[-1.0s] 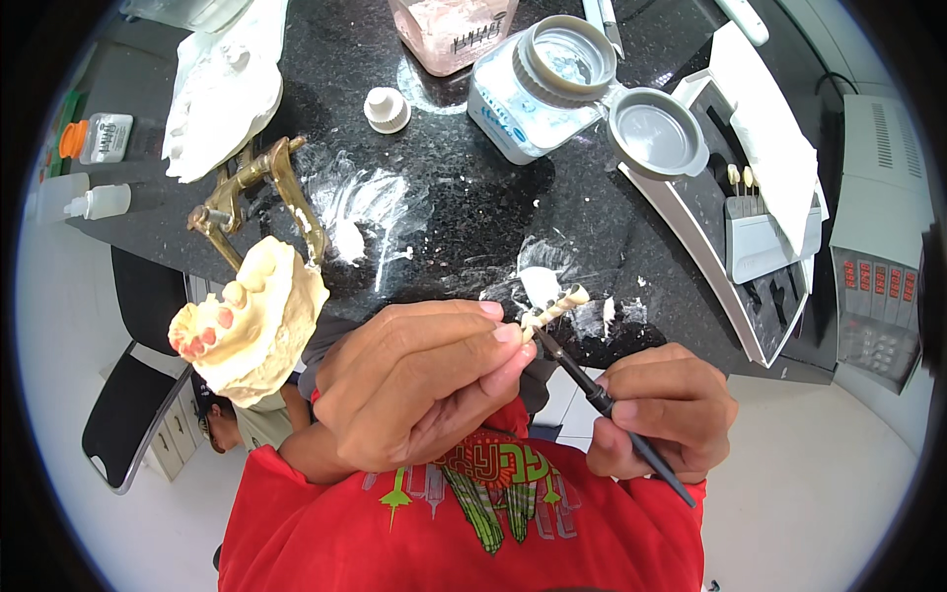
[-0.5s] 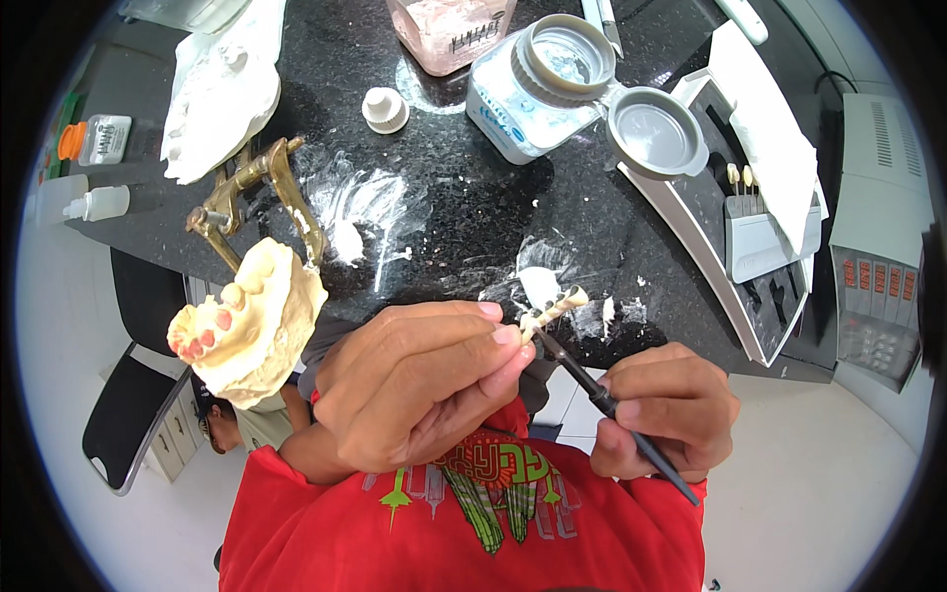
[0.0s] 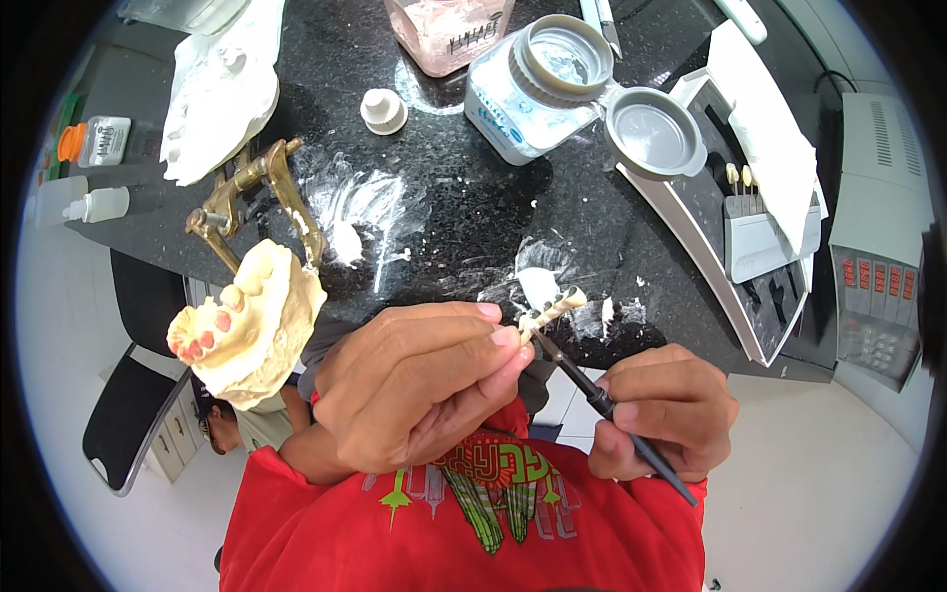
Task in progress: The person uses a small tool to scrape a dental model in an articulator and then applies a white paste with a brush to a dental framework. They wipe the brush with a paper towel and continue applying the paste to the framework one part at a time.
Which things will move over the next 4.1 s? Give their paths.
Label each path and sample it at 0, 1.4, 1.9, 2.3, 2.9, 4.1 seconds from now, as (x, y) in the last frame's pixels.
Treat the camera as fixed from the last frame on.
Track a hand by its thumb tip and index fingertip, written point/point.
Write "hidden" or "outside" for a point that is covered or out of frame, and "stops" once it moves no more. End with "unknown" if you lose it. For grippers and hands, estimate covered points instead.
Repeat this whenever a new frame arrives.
black-handled fine brush: (613, 413) (612, 415) (620, 412) (695, 396) (691, 394) (618, 411)
left hand: (523, 349)/(503, 332) (515, 350)/(506, 336) (514, 349)/(504, 335) (504, 338)/(496, 332) (502, 339)/(494, 333) (516, 353)/(505, 335)
right hand: (574, 418)/(609, 407) (576, 420)/(607, 408) (592, 422)/(624, 404) (663, 378)/(685, 367) (659, 379)/(682, 365) (587, 418)/(616, 401)

